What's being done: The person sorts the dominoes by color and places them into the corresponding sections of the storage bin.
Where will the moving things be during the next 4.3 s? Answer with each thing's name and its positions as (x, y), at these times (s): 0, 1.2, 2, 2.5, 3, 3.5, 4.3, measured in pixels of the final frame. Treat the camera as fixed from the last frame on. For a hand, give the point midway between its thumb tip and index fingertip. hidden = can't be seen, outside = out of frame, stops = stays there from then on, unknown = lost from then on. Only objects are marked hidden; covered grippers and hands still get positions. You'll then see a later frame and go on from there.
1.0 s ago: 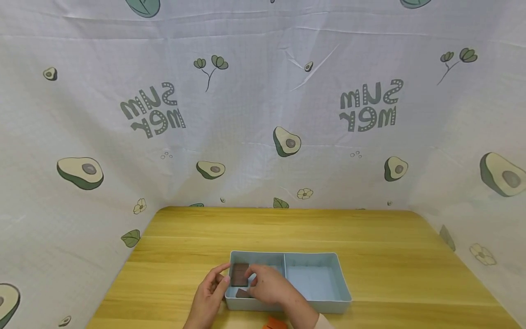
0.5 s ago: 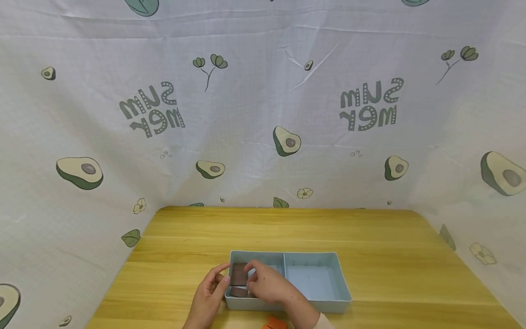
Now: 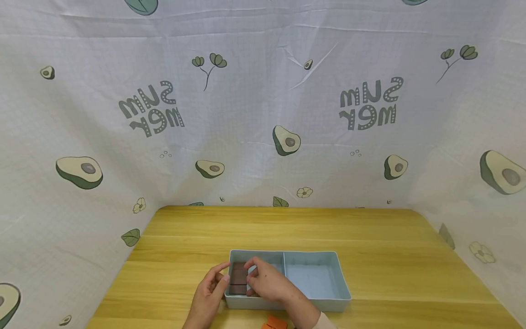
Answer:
orange domino: (276, 322) (276, 322) (276, 322) (278, 322) (280, 319) (280, 321) (301, 266)
right hand: (254, 276) (295, 296) (292, 328) (292, 327) outside (293, 324) (317, 266)

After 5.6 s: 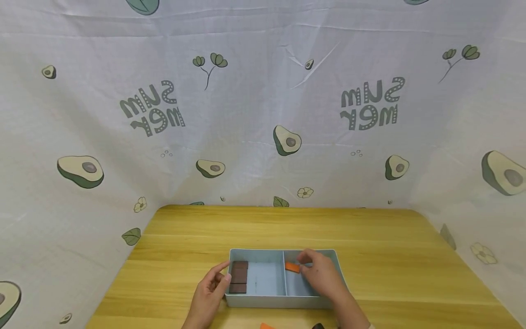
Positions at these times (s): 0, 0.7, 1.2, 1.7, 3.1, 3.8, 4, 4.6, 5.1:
orange domino: hidden hidden hidden hidden hidden hidden hidden (287, 326) (300, 284)
right hand: (309, 266) (307, 265) (306, 262) (296, 305) outside outside outside (297, 328) (316, 284)

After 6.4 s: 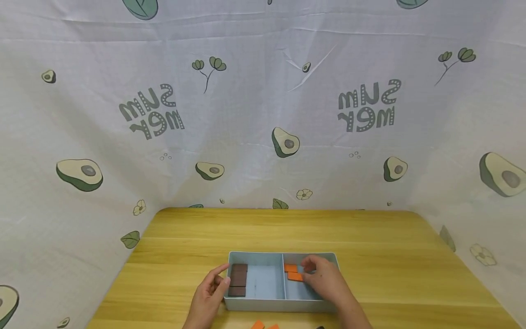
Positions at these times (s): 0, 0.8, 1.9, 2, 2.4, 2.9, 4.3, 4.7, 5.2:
orange domino: (273, 327) (273, 327) (273, 327) (273, 327) hidden hidden (269, 308) (288, 266) (292, 257)
right hand: (312, 274) (310, 271) (285, 286) (281, 307) outside outside (283, 305) (303, 265) (306, 257)

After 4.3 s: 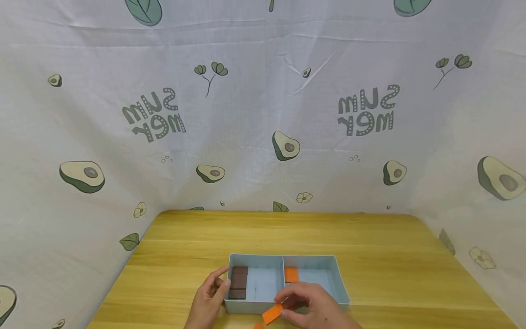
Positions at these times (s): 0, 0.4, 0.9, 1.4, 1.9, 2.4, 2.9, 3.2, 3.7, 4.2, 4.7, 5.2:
orange domino: (272, 314) (290, 271) (294, 261) (294, 273) (297, 285) (298, 288) (299, 290) (300, 289) (296, 291) (292, 288) stops
right hand: (288, 310) (306, 269) (309, 261) (310, 271) (310, 281) (311, 284) (311, 285) (312, 286) (310, 289) (307, 284) (303, 277) (268, 328)

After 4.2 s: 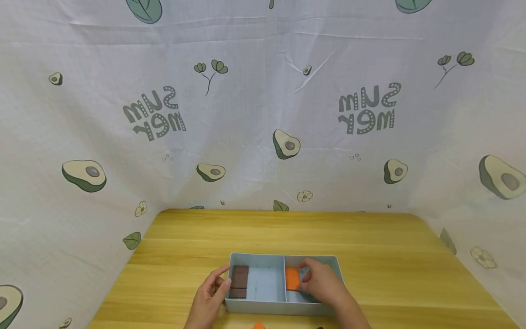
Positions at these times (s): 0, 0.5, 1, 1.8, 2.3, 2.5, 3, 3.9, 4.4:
orange domino: (259, 326) (259, 326) (259, 326) hidden hidden hidden (276, 283) (304, 289) (301, 293)
right hand: (308, 282) (304, 275) (270, 327) outside unknown

